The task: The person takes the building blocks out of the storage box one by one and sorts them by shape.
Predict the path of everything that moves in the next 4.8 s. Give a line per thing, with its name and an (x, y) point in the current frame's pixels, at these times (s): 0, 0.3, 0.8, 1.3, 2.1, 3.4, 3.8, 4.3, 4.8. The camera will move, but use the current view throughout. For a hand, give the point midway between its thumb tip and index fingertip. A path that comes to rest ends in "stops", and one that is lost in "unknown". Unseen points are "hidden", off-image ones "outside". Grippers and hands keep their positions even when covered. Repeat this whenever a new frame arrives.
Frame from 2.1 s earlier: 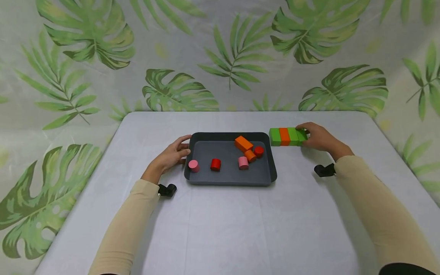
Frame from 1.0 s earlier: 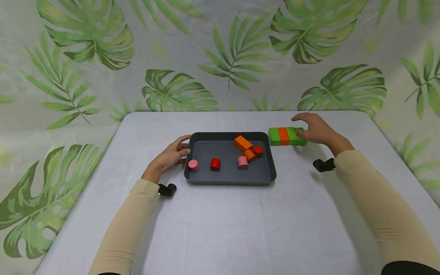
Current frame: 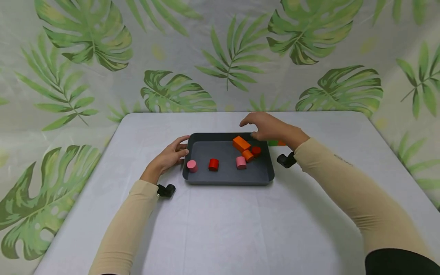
orange rectangular block: (241, 144) (241, 144) (240, 144) (240, 145) (240, 145) (298, 134) (313, 134) (313, 135) (309, 136)
right hand: (248, 131) (243, 141) (242, 144) (243, 144) (241, 145) (298, 134) (313, 134) (314, 135) (310, 135)

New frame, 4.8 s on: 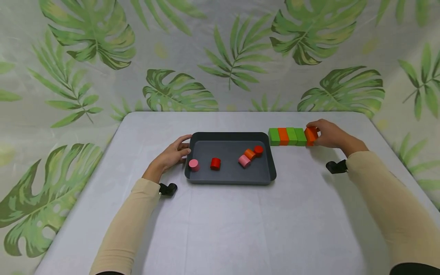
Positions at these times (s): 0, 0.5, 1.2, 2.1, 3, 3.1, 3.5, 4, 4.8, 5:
red cylinder block: (258, 151) (258, 151) (258, 151) (258, 151) (258, 151) (258, 151) (258, 151) (259, 151) (286, 137) (285, 139)
right hand: (311, 136) (311, 134) (310, 135) (295, 126) (258, 146) (258, 149) (260, 152) (260, 152) (286, 137) (286, 139)

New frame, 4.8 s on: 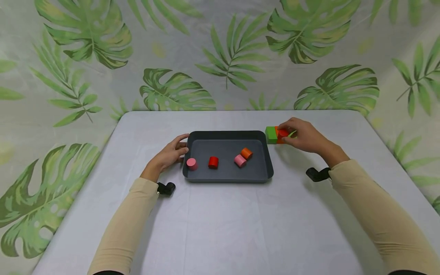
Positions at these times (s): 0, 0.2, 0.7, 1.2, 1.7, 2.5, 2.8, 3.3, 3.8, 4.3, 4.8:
red cylinder block: (283, 135) (282, 137) (278, 150) (274, 149) stops
right hand: (283, 135) (283, 137) (279, 149) (276, 149) (275, 149) (274, 140) (262, 140) (247, 148) (246, 155) (246, 154) (250, 148)

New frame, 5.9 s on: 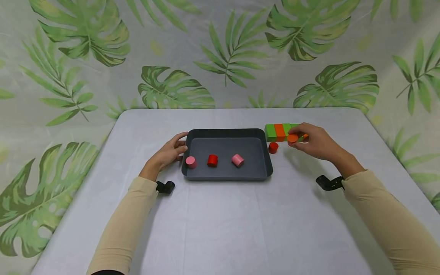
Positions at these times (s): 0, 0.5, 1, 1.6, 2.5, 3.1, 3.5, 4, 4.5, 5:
orange cylinder block: (292, 140) (289, 143) (287, 146) (283, 148) stops
pink cylinder block: (237, 160) (237, 160) (237, 160) (237, 160) (237, 160) (237, 160) (237, 160) (236, 160) (237, 155) (247, 148)
right hand: (292, 141) (289, 144) (287, 145) (285, 148) (281, 140) (245, 147) (238, 156) (238, 160) (237, 154) (248, 148)

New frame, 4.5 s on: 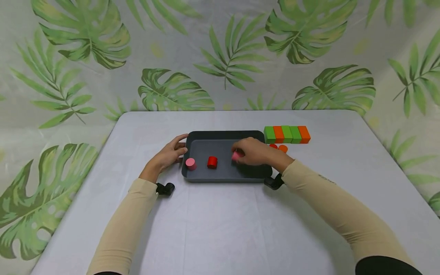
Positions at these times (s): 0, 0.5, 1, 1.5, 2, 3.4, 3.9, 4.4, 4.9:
pink cylinder block: (236, 157) (246, 149) (259, 145) (297, 143) (299, 147) (293, 150) stops
right hand: (237, 156) (248, 150) (261, 146) (296, 146) (300, 147) (293, 151) (283, 139) (231, 142) (196, 157)

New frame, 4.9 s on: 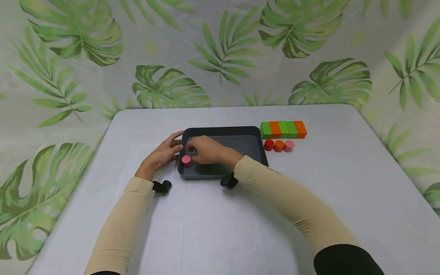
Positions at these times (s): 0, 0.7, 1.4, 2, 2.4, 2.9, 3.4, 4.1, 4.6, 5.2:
pink cylinder block: (186, 160) (186, 162) (205, 153) (281, 139) (305, 137) (304, 141) (300, 145) stops
right hand: (192, 155) (189, 162) (206, 154) (280, 139) (303, 137) (303, 140) (299, 145) (309, 138) (280, 133) (218, 148)

